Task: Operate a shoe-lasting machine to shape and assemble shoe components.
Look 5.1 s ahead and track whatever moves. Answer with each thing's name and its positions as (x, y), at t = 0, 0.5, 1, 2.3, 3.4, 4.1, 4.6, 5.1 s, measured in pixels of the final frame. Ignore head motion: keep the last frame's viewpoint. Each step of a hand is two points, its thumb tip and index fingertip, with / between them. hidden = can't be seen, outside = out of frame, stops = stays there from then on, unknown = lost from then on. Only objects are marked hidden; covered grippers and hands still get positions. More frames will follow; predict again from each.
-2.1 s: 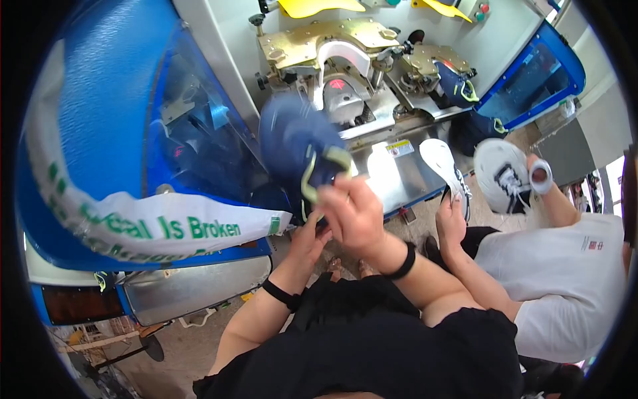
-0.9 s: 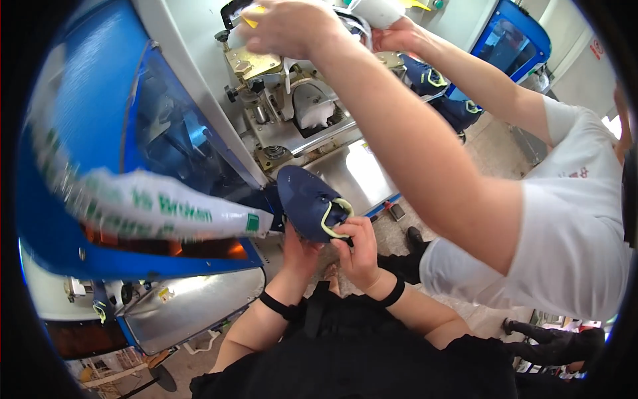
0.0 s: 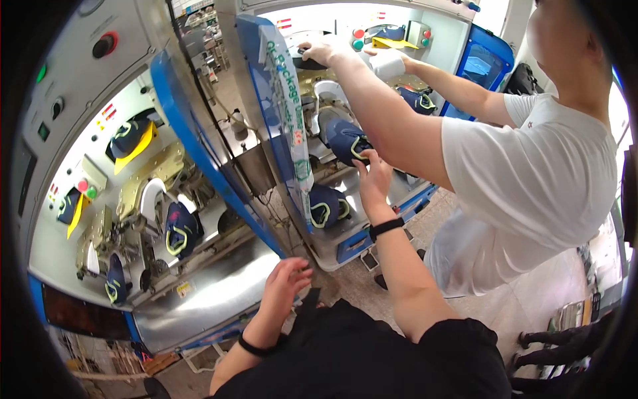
navy shoe upper with lime lining: (347, 141) (339, 134) (331, 135) (324, 132) (324, 131) (322, 132) (323, 134) (322, 138)
stack of navy shoe uppers: (327, 206) (327, 206) (327, 206) (327, 206) (327, 206) (327, 206) (327, 206) (311, 214)
left hand: (290, 263)/(299, 261) (330, 224)/(340, 228) (331, 144)/(338, 148) (325, 140)/(334, 146) (326, 141)/(337, 149) (327, 142)/(337, 155) (349, 180)/(352, 186) (303, 230)/(306, 234)
right hand: (353, 164)/(360, 158) (341, 149)/(348, 140) (346, 147)/(352, 140) (331, 136)/(329, 123) (332, 137)/(329, 123) (327, 140)/(327, 125) (330, 137)/(329, 121) (304, 198)/(316, 203)

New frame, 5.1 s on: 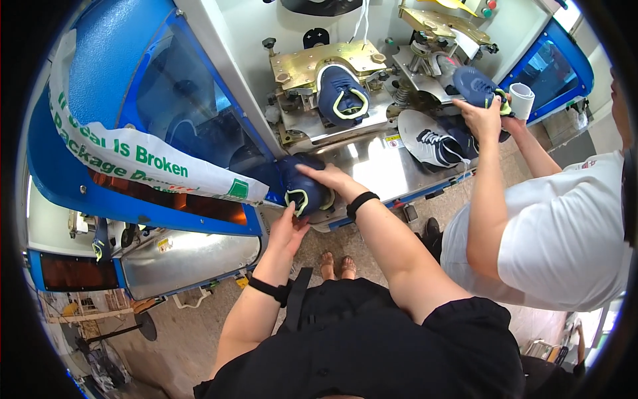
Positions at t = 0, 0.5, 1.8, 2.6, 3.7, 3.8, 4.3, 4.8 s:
stack of navy shoe uppers: (306, 186) (339, 229) (439, 358) outside outside outside outside outside
left hand: (292, 203)/(297, 205) (317, 216)/(330, 217) (450, 342)/(440, 345) outside (520, 395)/(514, 392) (523, 392)/(514, 392) outside unknown
right hand: (301, 167)/(318, 170) (349, 240)/(340, 224) (451, 379)/(438, 361) outside outside outside outside outside

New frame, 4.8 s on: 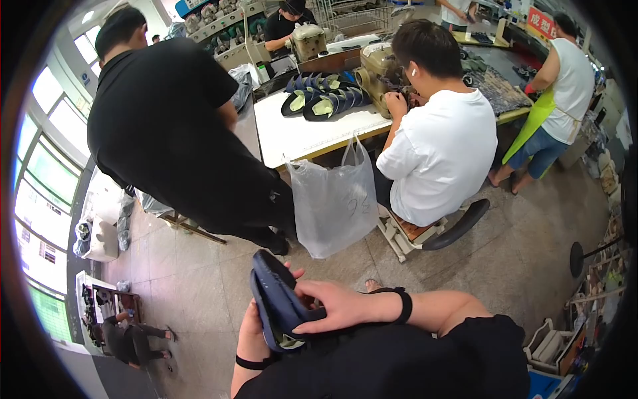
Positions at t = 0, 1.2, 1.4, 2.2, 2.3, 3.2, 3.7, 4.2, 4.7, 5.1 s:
stack of navy shoe uppers: (281, 301) (300, 290) (302, 288) (300, 289) (299, 288) (301, 287) (304, 280) (306, 279) (302, 285) (301, 287)
left hand: (250, 304)/(285, 268) (277, 294)/(288, 275) (278, 293)/(290, 274) (273, 292)/(284, 276) (272, 290)/(284, 273) (262, 296)/(276, 281) (269, 284)/(280, 271) (277, 283)/(278, 271) (274, 289)/(278, 276) (275, 291)/(277, 277)
right hand: (300, 331)/(303, 304) (327, 303)/(317, 288) (327, 301)/(316, 287) (325, 301)/(306, 285) (324, 299)/(301, 282) (319, 288)/(298, 275) unknown

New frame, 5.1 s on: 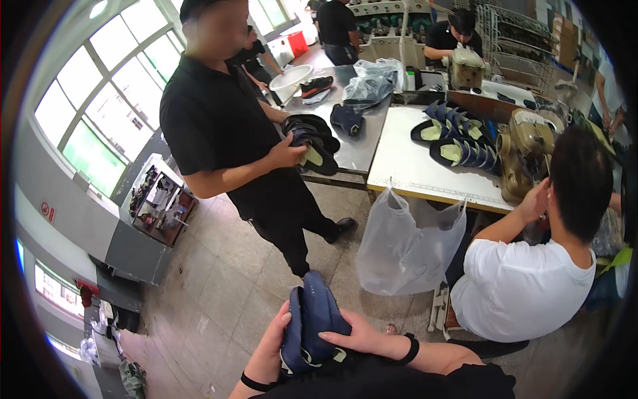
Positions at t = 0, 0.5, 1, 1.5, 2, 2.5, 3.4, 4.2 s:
stack of navy shoe uppers: (312, 322) (359, 259) (361, 224) (361, 175) (298, 123) (305, 116) (319, 98) (350, 77)
left hand: (289, 312)/(303, 297) (345, 239)/(354, 241) (362, 206)/(365, 222) (357, 181)/(360, 184) (288, 130)/(295, 129) (297, 111)/(306, 110) (310, 100)/(319, 104) (342, 76)/(346, 80)
right hand: (322, 338)/(317, 313) (372, 251)/(373, 239) (356, 220)/(370, 219) (337, 193)/(340, 185) (356, 141)/(357, 137) (326, 116)/(338, 107) (303, 105)/(309, 94) (374, 125)/(386, 125)

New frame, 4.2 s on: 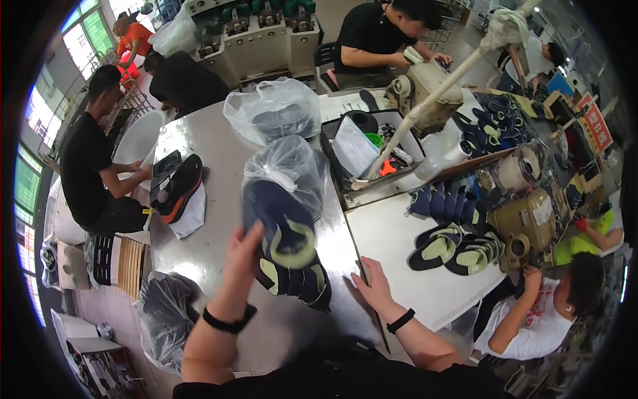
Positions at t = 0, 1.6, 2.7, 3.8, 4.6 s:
stack of navy shoe uppers: (278, 222) (296, 138) (296, 138) hidden hidden
stack of navy shoe uppers: (295, 279) (300, 283) (296, 270) (326, 278) hidden
left hand: (257, 224)/(261, 217) (299, 303)/(296, 291) (313, 264)/(305, 256) (372, 331)/(370, 329) outside
right hand: (352, 277)/(361, 258) (329, 311)/(334, 280) (319, 248)/(330, 238) (350, 381)/(354, 376) outside

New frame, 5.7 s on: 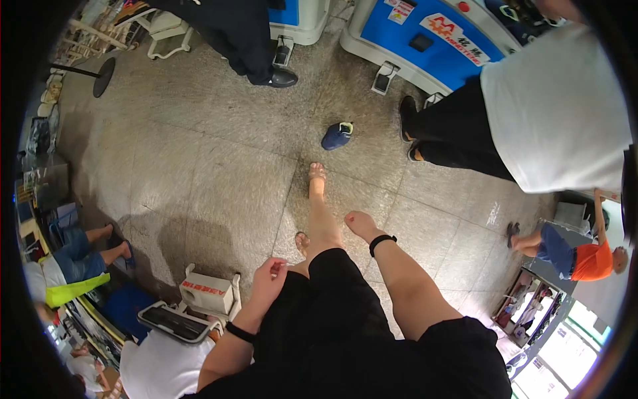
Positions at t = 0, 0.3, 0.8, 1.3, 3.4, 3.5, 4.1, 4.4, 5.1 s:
navy shoe upper with lime lining: (337, 136) (337, 136) (334, 138) (259, 138) outside outside outside outside outside
left hand: (284, 267)/(284, 264) (261, 263)/(260, 261) (259, 268)/(261, 270) (274, 192)/(244, 170) outside outside outside outside outside
right hand: (345, 219)/(347, 220) (345, 165)/(346, 165) (335, 144)/(337, 144) (298, 151)/(284, 154) outside outside outside outside outside

